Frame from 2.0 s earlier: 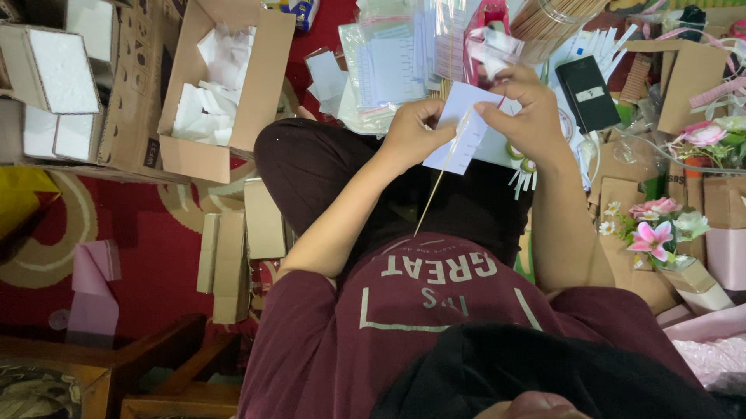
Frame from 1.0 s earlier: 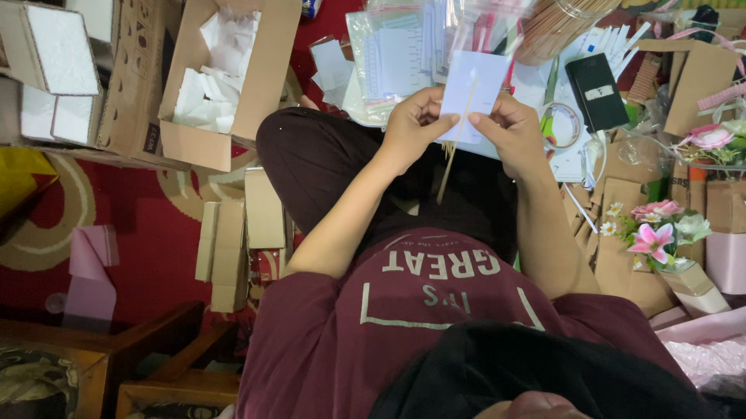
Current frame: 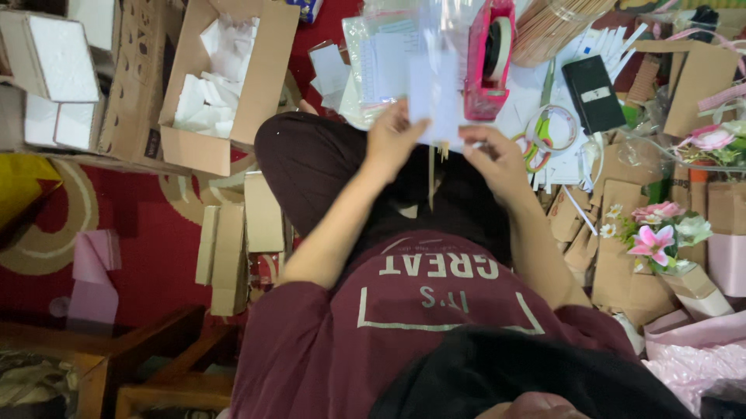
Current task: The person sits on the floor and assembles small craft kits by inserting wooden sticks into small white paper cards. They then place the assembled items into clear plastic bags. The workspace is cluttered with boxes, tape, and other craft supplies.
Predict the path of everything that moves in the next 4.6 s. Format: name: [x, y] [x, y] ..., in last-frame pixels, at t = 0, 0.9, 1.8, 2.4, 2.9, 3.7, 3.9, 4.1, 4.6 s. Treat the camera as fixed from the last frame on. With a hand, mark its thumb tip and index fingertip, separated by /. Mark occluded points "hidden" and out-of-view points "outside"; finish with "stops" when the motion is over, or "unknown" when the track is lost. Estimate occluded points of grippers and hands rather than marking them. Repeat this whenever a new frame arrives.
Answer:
sleeved white card with attached wooden stick: [436, 99] [454, 53] [448, 34] stops
white card in clear sleeve: [393, 65] [393, 65] [396, 57] [374, 51] [390, 53] [379, 67] [384, 73] [395, 83] [407, 97]
thin wooden stick: hidden hidden hidden hidden hidden [413, 94] [418, 96] [424, 108] [424, 120]
left hand: [428, 119]/[423, 108] [458, 45]/[454, 8] [372, 66]/[368, 68] [372, 58]/[373, 46] [388, 59]/[396, 39] [410, 75]/[400, 55] [411, 78]/[402, 61] [418, 91]/[402, 61] [410, 82]/[394, 49]
right hand: [464, 147]/[465, 138] [477, 168]/[473, 170] outside outside outside [419, 102]/[426, 89] [424, 118]/[420, 114] [427, 124]/[426, 123] [426, 135]/[424, 126]

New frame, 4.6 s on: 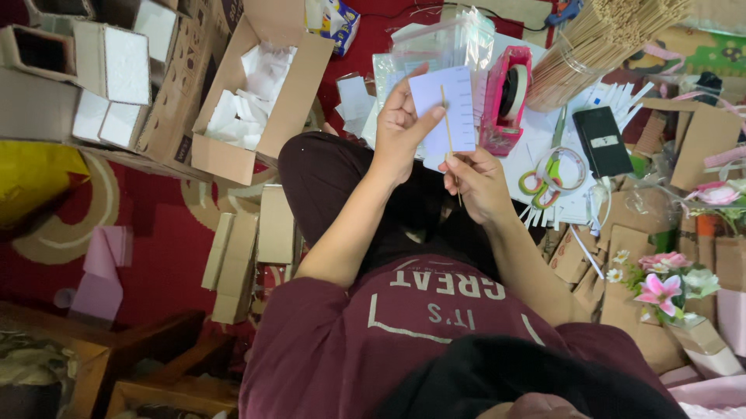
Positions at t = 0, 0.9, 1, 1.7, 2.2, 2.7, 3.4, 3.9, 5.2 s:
white card in clear sleeve: [445, 116] [465, 115] [465, 116] [498, 102] [501, 103] [495, 102] stops
thin wooden stick: [451, 144] [468, 149] [468, 150] [490, 137] [490, 136] [488, 140] [489, 138] [486, 138] [482, 140]
left hand: [443, 108]/[432, 78] [471, 143]/[468, 144] [476, 143]/[472, 147] [492, 125]/[495, 123] [494, 125]/[498, 122] [491, 126]/[496, 120] [492, 123]/[496, 120] [491, 123]/[495, 119] [486, 124]/[490, 123]
right hand: [451, 159]/[449, 151] [463, 161]/[463, 156] [464, 163]/[465, 157] [524, 110]/[519, 119] [519, 110]/[520, 116] [522, 116]/[523, 116] [519, 127]/[517, 137] [516, 130]/[518, 137] [506, 134]/[509, 142]

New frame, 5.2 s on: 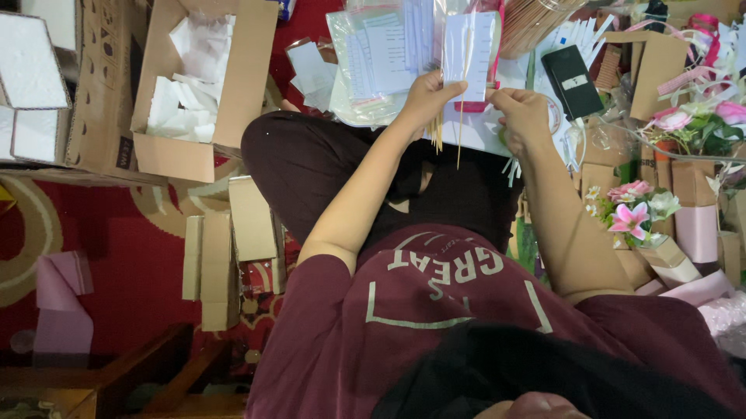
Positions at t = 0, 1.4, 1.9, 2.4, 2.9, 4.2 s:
white card in clear sleeve: [469, 57] [449, 69] [447, 69] [449, 70] [447, 70] [452, 113]
thin wooden stick: [463, 101] [452, 109] [452, 115] [453, 116] [453, 114] [445, 145]
left hand: [466, 83]/[469, 81] [452, 101]/[453, 89] [451, 103]/[451, 88] [451, 104]/[452, 92] [452, 107]/[451, 86] [456, 140]/[449, 122]
right hand: [487, 91]/[490, 99] [467, 66]/[467, 59] [453, 66]/[447, 56] [455, 62]/[451, 54] [451, 68]/[457, 61] [443, 102]/[448, 92]

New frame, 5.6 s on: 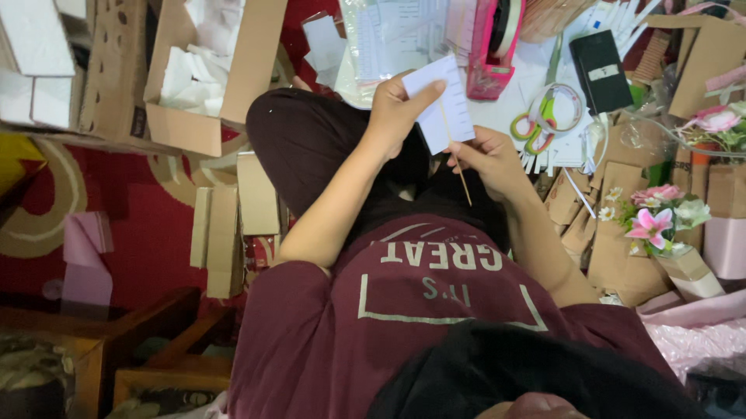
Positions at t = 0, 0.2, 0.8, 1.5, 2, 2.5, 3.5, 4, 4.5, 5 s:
white card in clear sleeve: [439, 104] [448, 98] [461, 70] [474, 89] [473, 86] [472, 86] [443, 56] [436, 61] stops
thin wooden stick: [452, 145] [457, 134] [465, 123] [478, 134] [479, 129] [478, 130] [469, 90] [466, 105] [467, 107] [462, 116]
left hand: [440, 85]/[434, 88] [449, 80]/[449, 82] [474, 50]/[471, 48] [484, 67]/[488, 63] [484, 63]/[486, 63] [482, 64]/[484, 65] [441, 57]/[437, 40] [443, 70]/[444, 56] [443, 73]/[442, 62] [453, 102]/[432, 55]
right hand: [452, 145]/[447, 141] [495, 102]/[496, 98] [504, 49]/[507, 58] [509, 55]/[510, 62] [502, 73]/[507, 63] [500, 75]/[504, 89] [507, 88]/[502, 82] [464, 91]/[462, 84] [464, 93]/[460, 87] [468, 92]/[456, 91]

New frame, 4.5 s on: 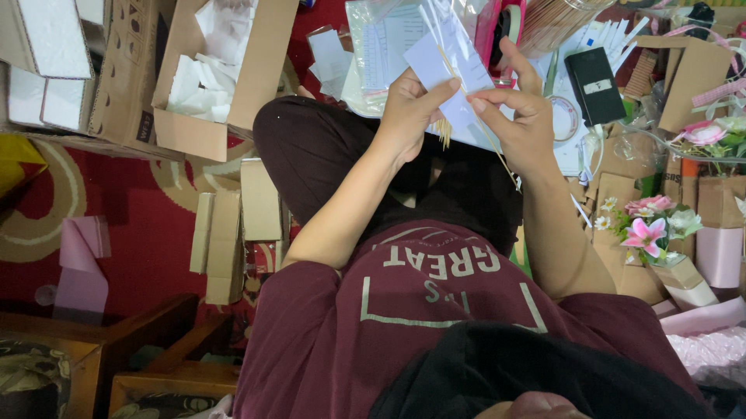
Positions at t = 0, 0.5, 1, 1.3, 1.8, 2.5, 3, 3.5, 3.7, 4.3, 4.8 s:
white card in clear sleeve: [450, 70] [447, 71] [448, 86] [455, 97] [459, 108] [458, 97] [470, 100] [469, 103] [468, 104] outside [468, 7]
thin wooden stick: [478, 113] [472, 122] [462, 131] [460, 138] [458, 147] [458, 133] [471, 131] [472, 132] [471, 134] [469, 26] [465, 62]
left hand: [456, 81]/[454, 71] [465, 108]/[445, 65] [459, 121]/[437, 54] [463, 129]/[449, 56] [454, 140]/[434, 98] [458, 122]/[439, 96] [470, 120]/[459, 101] [470, 121]/[459, 104] [470, 121]/[461, 107] [471, 11]/outside [481, 14]/outside
right hand: [475, 99]/[472, 94] [480, 99]/[468, 98] [491, 99]/[502, 62] [461, 130]/[464, 111] [460, 134]/[462, 135] [462, 114]/[464, 119] [476, 111]/[479, 118] [479, 107]/[480, 117] [481, 108]/[481, 118] [527, 110]/[521, 106] [521, 113]/[515, 110]

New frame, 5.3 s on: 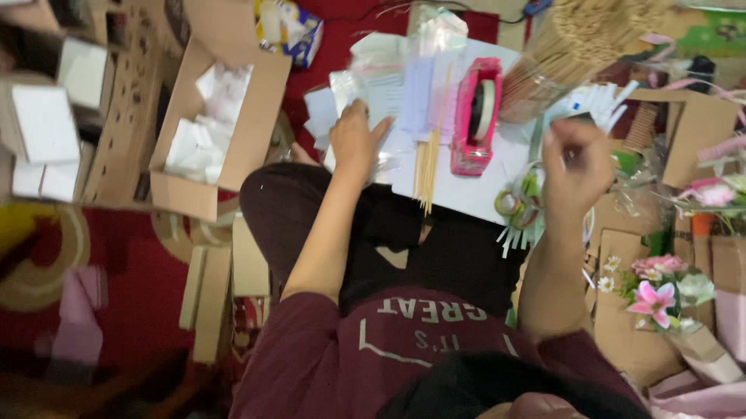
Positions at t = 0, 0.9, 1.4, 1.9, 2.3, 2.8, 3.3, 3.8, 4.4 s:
white card in clear sleeve: [385, 102] [380, 71] [376, 67] [371, 75] [355, 71] [370, 85] [381, 92] [384, 94] [403, 83]
thin wooden stick: hidden hidden hidden [350, 111] [344, 106] [359, 125] [365, 128] [370, 131] [386, 124]
left hand: [392, 117]/[367, 118] [354, 80]/[356, 72] [341, 72]/[350, 60] [352, 91]/[346, 63] [336, 87]/[326, 65] [351, 107]/[316, 50] [346, 95]/[330, 69] [354, 98]/[334, 72] [378, 113]/[378, 102]
right hand: [553, 132]/[557, 134] [550, 33]/[560, 31] unknown

